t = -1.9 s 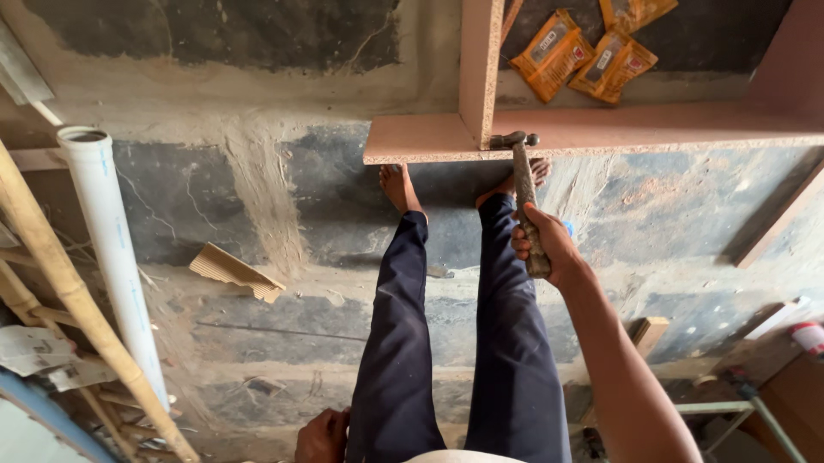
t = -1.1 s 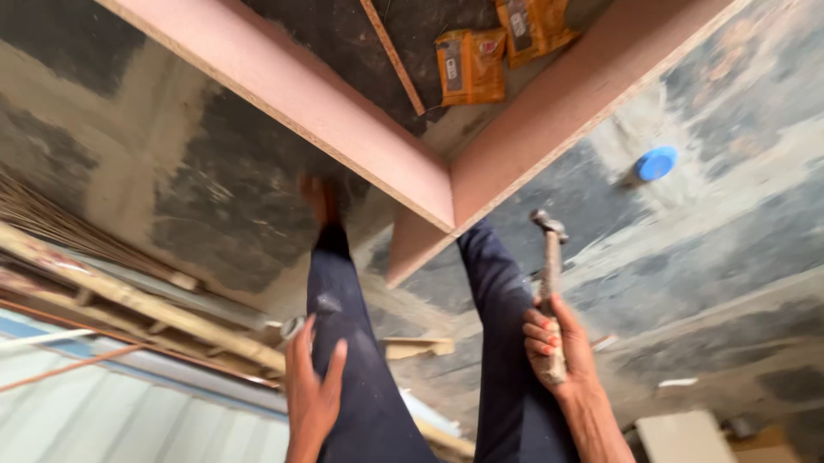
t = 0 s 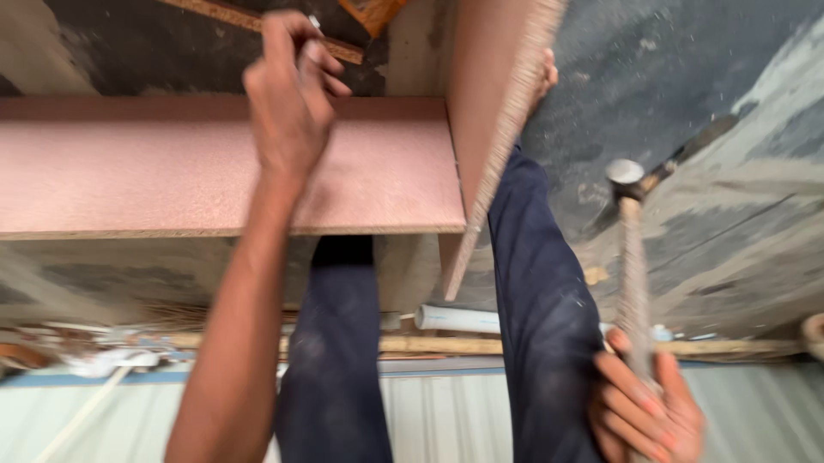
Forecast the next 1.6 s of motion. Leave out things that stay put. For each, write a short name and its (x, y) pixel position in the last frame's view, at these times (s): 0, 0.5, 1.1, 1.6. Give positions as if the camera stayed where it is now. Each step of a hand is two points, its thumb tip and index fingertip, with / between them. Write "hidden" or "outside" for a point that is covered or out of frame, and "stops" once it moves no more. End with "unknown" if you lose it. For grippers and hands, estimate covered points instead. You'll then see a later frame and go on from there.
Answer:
ball-peen hammer: (633, 289) (514, 317) (483, 294) (504, 285)
thin metal nail: (314, 24) (541, 177) (457, 174) (452, 176)
left hand: (320, 19)/(327, 7) (536, 175)/(539, 167) (440, 162)/(448, 172) (441, 168)/(441, 171)
right hand: (663, 353)/(622, 347) (494, 349)/(484, 343) (468, 330)/(455, 326) (492, 331)/(474, 320)

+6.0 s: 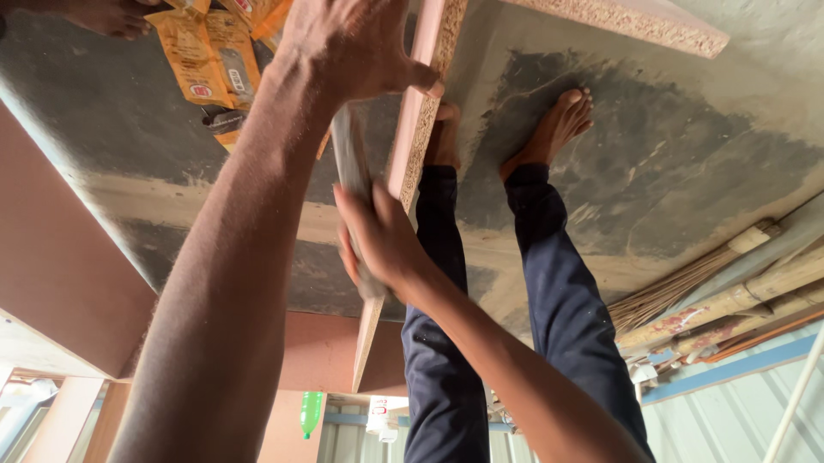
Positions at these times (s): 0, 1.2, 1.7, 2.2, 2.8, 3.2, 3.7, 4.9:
ball-peen hammer: (353, 174) outside (762, 56) (707, 75) outside outside outside (631, 262)
right hand: (341, 193)/(345, 209) (796, 109)/(784, 131) (736, 158)/(736, 175) (683, 176)/(681, 190) outside/(753, 10) outside/(779, 8) outside (628, 338)/(620, 328)

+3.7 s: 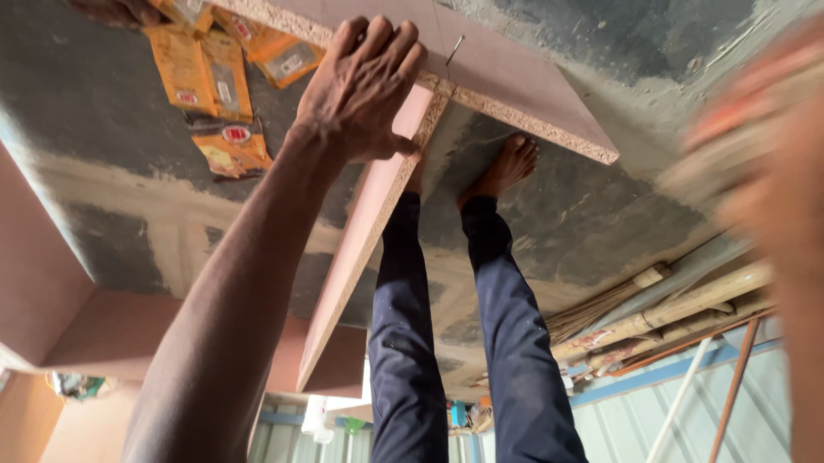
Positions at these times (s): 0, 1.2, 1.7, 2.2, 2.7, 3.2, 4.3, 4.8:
ball-peen hammer: (747, 141) (550, 295) (454, 243) (445, 216) (521, 230) (630, 124) (563, 117) (613, 43)
left hand: (408, 160)/(400, 50) (416, 139)/(428, 93) (409, 139)/(348, 94) (411, 163)/(373, 116) (440, 140)/(386, 79) (454, 104)/(414, 42) (455, 116)/(412, 39) (451, 121)/(407, 45)
right hand: (697, 80)/(667, 98) (541, 356)/(537, 347) (475, 277)/(499, 262) (470, 230)/(497, 208) (512, 271)/(531, 269) (605, 124)/(611, 135) (548, 149)/(560, 165) (612, 103)/(597, 145)

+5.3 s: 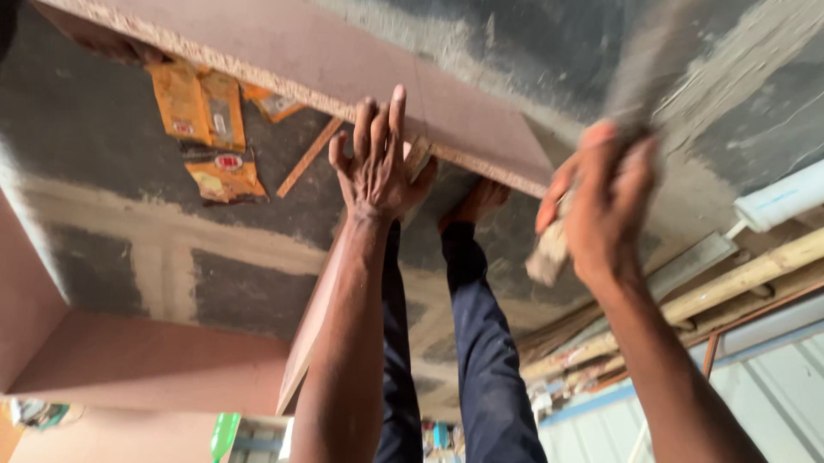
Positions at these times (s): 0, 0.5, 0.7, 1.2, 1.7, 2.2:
ball-peen hammer: (624, 109) (537, 227) (612, 231) (627, 101) (609, 74) (611, 68)
left hand: (430, 160)/(394, 96) (422, 155)/(407, 99) (410, 150)/(406, 106) (387, 141)/(401, 115) (379, 160)/(392, 135) (415, 127)/(418, 101)
right hand: (562, 150)/(542, 183) (521, 242)/(526, 255) (578, 259)/(600, 262) (611, 141)/(643, 96) (579, 108)/(622, 91) (595, 91)/(631, 63)

